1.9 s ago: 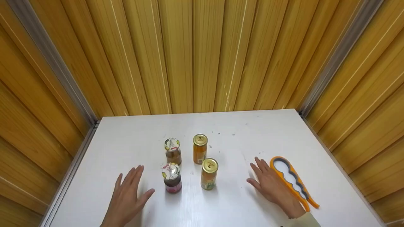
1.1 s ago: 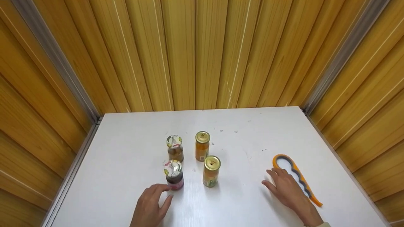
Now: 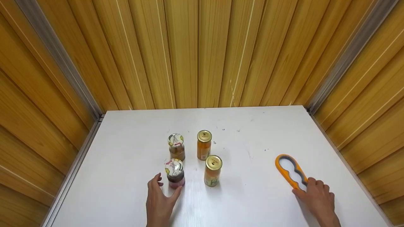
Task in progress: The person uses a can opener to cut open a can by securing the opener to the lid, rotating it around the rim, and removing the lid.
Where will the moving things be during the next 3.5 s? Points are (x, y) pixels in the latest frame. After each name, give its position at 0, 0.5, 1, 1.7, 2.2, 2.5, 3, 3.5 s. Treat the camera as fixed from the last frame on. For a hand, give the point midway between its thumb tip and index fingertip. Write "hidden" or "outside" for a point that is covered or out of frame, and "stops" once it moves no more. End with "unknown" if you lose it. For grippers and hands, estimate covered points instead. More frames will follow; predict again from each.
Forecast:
orange and gray jar opener: (297, 178) (297, 178) (296, 178) (288, 175) (276, 165) (262, 162) (240, 163) (214, 182)
glass jar with pink label: (175, 177) (175, 176) (175, 176) (175, 175) (175, 175) (177, 177) (184, 186) (195, 197)
patterned metal jar lid: (174, 166) (174, 166) (174, 166) (174, 166) (174, 167) (175, 169) (182, 178) (194, 189)
left hand: (174, 183) (176, 179) (177, 176) (179, 173) (179, 173) (182, 175) (190, 183) (202, 194)
right hand: (305, 190) (305, 195) (307, 195) (300, 188) (284, 176) (271, 172) (250, 173) (227, 189)

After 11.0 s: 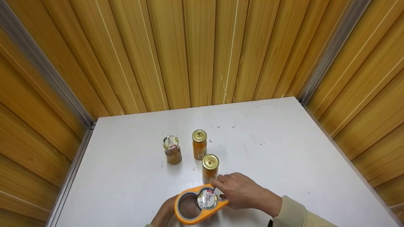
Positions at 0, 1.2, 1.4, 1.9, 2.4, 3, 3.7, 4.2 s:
orange and gray jar opener: (210, 200) (211, 196) (213, 192) (216, 189) (217, 187) stops
glass jar with pink label: hidden (208, 206) (206, 206) (195, 198) (173, 191) (143, 160) (140, 143) (140, 143)
patterned metal jar lid: (207, 199) (208, 195) (210, 191) (214, 188) (216, 186) stops
right hand: (220, 195) (220, 192) (223, 189) (224, 187) (227, 186) stops

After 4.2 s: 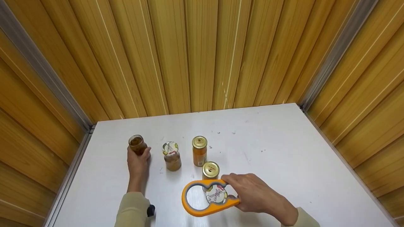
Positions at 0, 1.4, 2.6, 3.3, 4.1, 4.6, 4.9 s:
orange and gray jar opener: (218, 195) (215, 192) (215, 202) (215, 207) stops
patterned metal jar lid: (217, 194) (213, 191) (213, 201) (213, 207) (211, 205) (198, 206) (179, 199)
left hand: (144, 147) (162, 165) (215, 201) (219, 209) (217, 209) (206, 210) (182, 204)
right hand: (228, 195) (223, 190) (223, 199) (223, 203) (221, 202) (223, 203) (225, 204)

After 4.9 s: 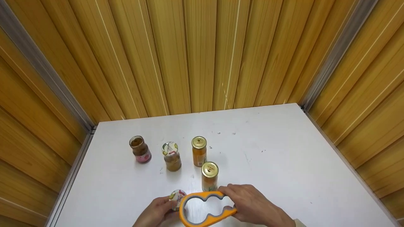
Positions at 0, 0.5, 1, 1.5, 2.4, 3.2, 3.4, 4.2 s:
orange and gray jar opener: (215, 206) (216, 205) (216, 205) (216, 207) (217, 207) (226, 206) (226, 204) (224, 202)
patterned metal jar lid: (178, 199) (136, 177) (134, 171) (138, 174) stops
yellow-brown glass jar with patterned lid: (172, 156) (172, 156) (172, 156) (172, 156) (172, 156) (172, 156) (171, 157) (167, 164)
left hand: (182, 204) (140, 181) (135, 176) (140, 177) (141, 174) (171, 157) (173, 153) (172, 163)
right hand: (224, 205) (226, 204) (226, 204) (225, 206) (226, 206) (235, 204) (234, 203) (232, 201)

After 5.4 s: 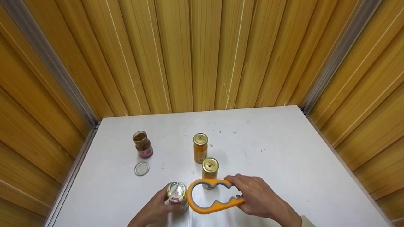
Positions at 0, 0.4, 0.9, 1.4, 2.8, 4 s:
orange and gray jar opener: (222, 194) (219, 196) (215, 198) (213, 198) stops
yellow-brown glass jar with patterned lid: (178, 197) (190, 203) (205, 205) (208, 205) stops
left hand: (185, 196) (199, 201) (212, 203) (215, 202) stops
right hand: (231, 194) (229, 195) (224, 197) (224, 196) (230, 209) (222, 199)

